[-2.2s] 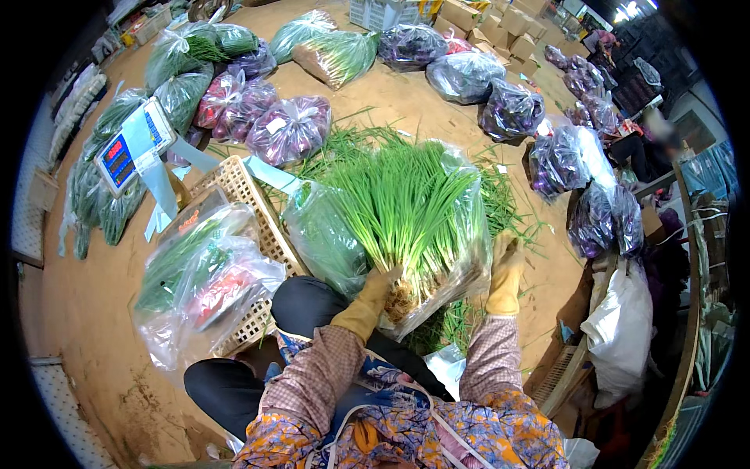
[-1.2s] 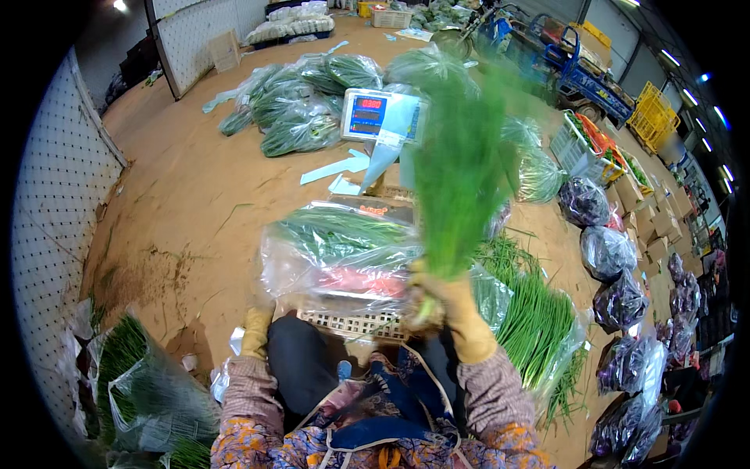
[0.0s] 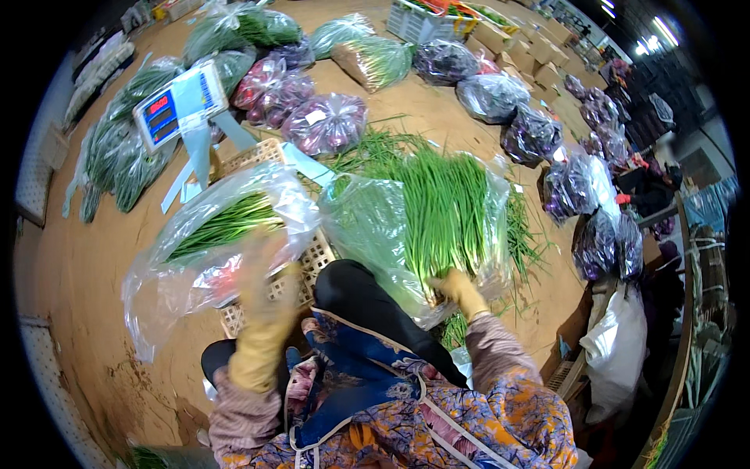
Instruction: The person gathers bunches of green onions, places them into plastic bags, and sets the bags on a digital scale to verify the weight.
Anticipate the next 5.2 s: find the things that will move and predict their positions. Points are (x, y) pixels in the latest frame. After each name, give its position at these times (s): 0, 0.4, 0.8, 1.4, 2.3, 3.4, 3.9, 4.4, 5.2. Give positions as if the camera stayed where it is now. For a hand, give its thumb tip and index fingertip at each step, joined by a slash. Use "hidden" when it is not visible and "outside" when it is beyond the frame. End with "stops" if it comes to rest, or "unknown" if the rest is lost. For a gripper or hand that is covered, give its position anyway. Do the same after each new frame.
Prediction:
bunch of green onions: hidden (437, 232) (464, 220) (438, 200) (427, 210) (423, 213) (418, 215) (414, 213) (434, 217)
left hand: (296, 268)/(287, 237) (427, 308)/(416, 299) (427, 303)/(411, 293) (438, 265)/(435, 252) (439, 271)/(432, 262) (437, 276)/(429, 261) (434, 276)/(425, 260) (434, 269)/(424, 257) (439, 270)/(436, 253)
right hand: (428, 278)/(451, 264) (416, 294)/(440, 272) (467, 260)/(464, 256) (422, 262)/(426, 246) (429, 273)/(425, 258) (427, 245)/(437, 244) (426, 245)/(436, 233) (427, 244)/(436, 233) (492, 260)/(489, 269)

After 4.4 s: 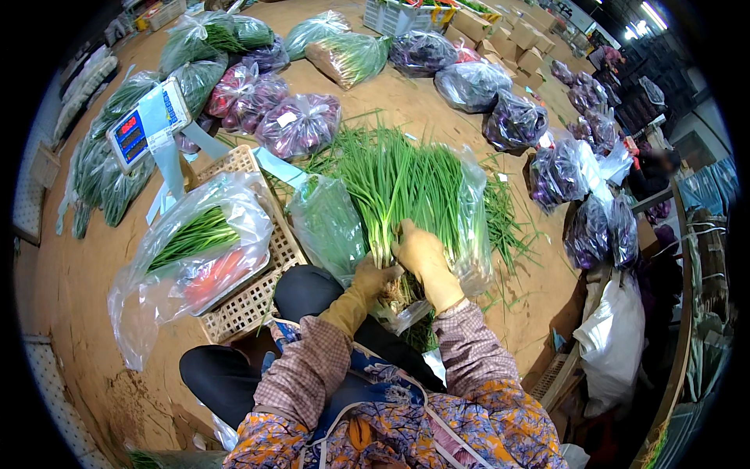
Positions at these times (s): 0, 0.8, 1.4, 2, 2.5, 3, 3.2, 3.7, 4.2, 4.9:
bunch of green onions: (381, 211) (402, 214) (430, 215) (327, 109) (155, 319) (209, 234) stops
bunch of green onions: hidden hidden hidden hidden hidden hidden hidden (430, 219) (450, 216) (420, 219)
clear plastic bag: (190, 253) (190, 253) (190, 253) (190, 253) (175, 241) (199, 244) stops
left hand: (403, 268)/(394, 256) (407, 270)/(405, 252) (410, 289)/(405, 268) (149, 343)/(112, 356) (101, 345)/(106, 332) (106, 327)/(83, 330) (208, 292)/(177, 270) (401, 301)/(396, 288) (406, 296)/(401, 287) (418, 275)/(414, 263)
right hand: (394, 243)/(404, 231) (458, 258)/(456, 268) (410, 252)/(405, 253) (306, 204)/(296, 189) (180, 252)/(162, 251) (324, 174)/(329, 150) (427, 253)/(440, 242) (424, 283)/(435, 267) (435, 271)/(432, 259) (414, 265)/(415, 269)

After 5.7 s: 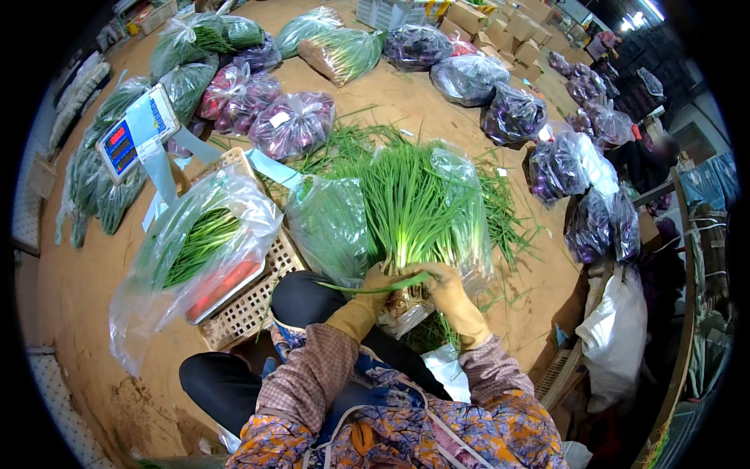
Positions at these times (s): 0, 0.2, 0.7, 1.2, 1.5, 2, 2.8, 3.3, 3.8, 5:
bunch of green onions: (408, 223) (409, 226) (418, 231) (421, 230) (426, 223) (165, 161) (172, 262) (170, 260) (177, 268) hidden
clear plastic bag: (193, 254) (193, 254) (193, 254) (193, 254) (193, 254) (193, 254) (175, 258) (178, 255) (191, 251) (218, 251)
single green onion leaf: (381, 287) (463, 330) hidden hidden hidden hidden hidden hidden hidden hidden
left hand: (413, 271)/(401, 265) (408, 279)/(402, 266) (407, 286)/(392, 272) (402, 289)/(391, 273) (385, 305)/(379, 270) (146, 353)/(113, 361) (118, 342)/(113, 335) (134, 350)/(116, 347) (109, 351)/(113, 332) (173, 283)/(174, 276)
right hand: (420, 276)/(413, 268) (465, 276)/(450, 285) (411, 288)/(414, 292) (416, 279)/(406, 276) (414, 262)/(403, 256) (232, 260)/(222, 229) (215, 236)/(205, 217) (226, 224)/(206, 177) (260, 189)/(264, 184) (252, 193)/(245, 197)

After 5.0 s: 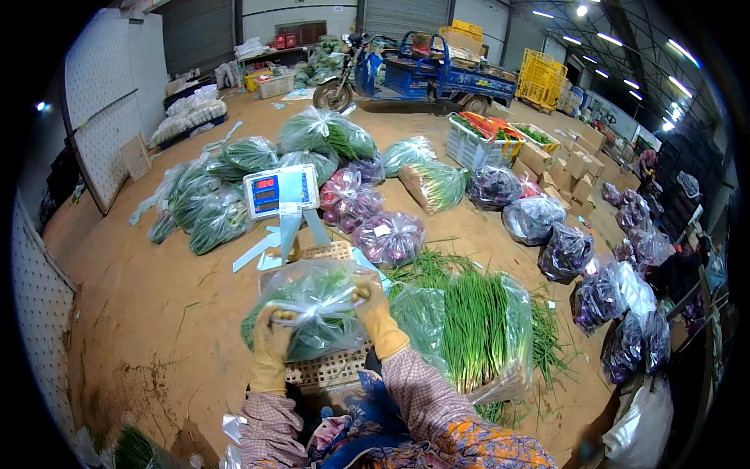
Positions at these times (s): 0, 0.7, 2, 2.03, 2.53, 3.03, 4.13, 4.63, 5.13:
clear plastic bag: (314, 311) (307, 316) (308, 320) (308, 320) (308, 320) (312, 332) (219, 129) hidden hidden
left hand: (285, 312)/(286, 308) (283, 303)/(277, 294) (278, 237)/(283, 231) (278, 236)/(283, 230) (255, 255)/(244, 244) (246, 340)/(241, 343) (194, 182)/(187, 173) (203, 427)/(199, 430) (294, 459)/outside
right hand: (365, 277)/(359, 278) (360, 322)/(354, 310) (279, 233)/(278, 221) (279, 232)/(278, 222) (347, 252)/(341, 246) (354, 321)/(345, 297) (311, 96)/(310, 95) (440, 301)/(440, 304) (450, 333)/(447, 333)

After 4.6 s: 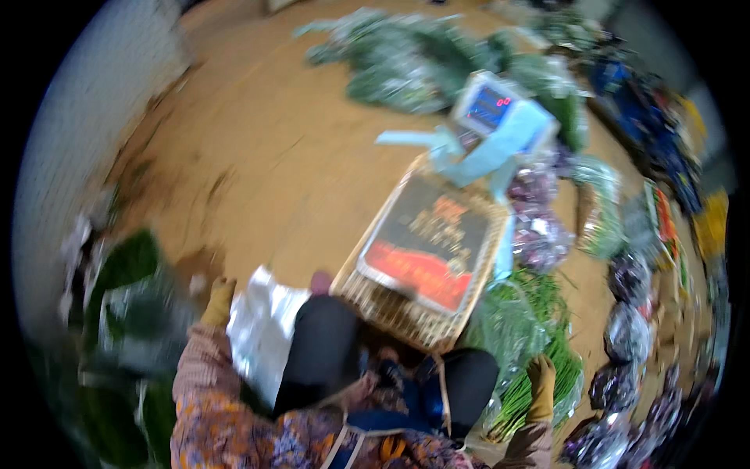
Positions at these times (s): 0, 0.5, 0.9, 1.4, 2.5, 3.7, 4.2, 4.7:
clear plastic bag: hidden (284, 314) (295, 320) (246, 302) (251, 286) (263, 308) (295, 327) (339, 346)
left hand: (238, 269)/(232, 267) (295, 354)/(266, 343) (284, 360)/(273, 364) (266, 316)/(267, 303) (208, 293)/(213, 282) (226, 301)/(225, 288) (250, 325)/(248, 323) (247, 316)/(248, 307)
right hand: (539, 351)/(536, 352) (519, 384)/(516, 379) (521, 416)/(520, 414) (494, 308)/(493, 291) (307, 347)/(300, 335) (279, 361)/(278, 346) (363, 308)/(353, 314) (395, 305)/(394, 307)

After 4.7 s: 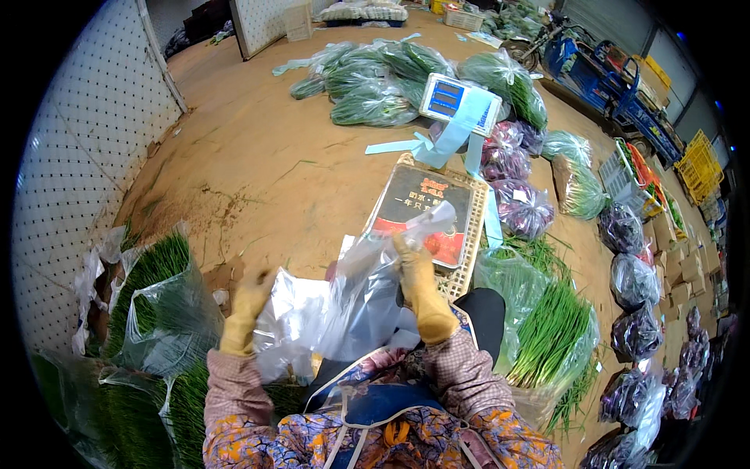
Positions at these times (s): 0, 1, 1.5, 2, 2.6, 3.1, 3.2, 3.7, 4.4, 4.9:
clear plastic bag: (357, 287) (442, 232) (432, 231) (440, 213) (454, 198) (433, 216) stops
left hand: (275, 280)/(275, 276) (333, 213)/(323, 200) (371, 197)/(365, 177) (372, 185)/(385, 178) (341, 176)/(351, 178) (346, 200)/(334, 192) (356, 195)/(341, 184) (509, 376)/(519, 365) (481, 376)/(467, 362) (479, 375)/(469, 365)
right hand: (395, 235)/(396, 243) (537, 232)/(532, 224) (520, 227)/(518, 224) (515, 243)/(513, 241) (561, 222)/(558, 215) (554, 326)/(557, 323) (555, 366)/(558, 365) (490, 382)/(506, 378) (487, 376)/(496, 377) (499, 369)/(507, 370)

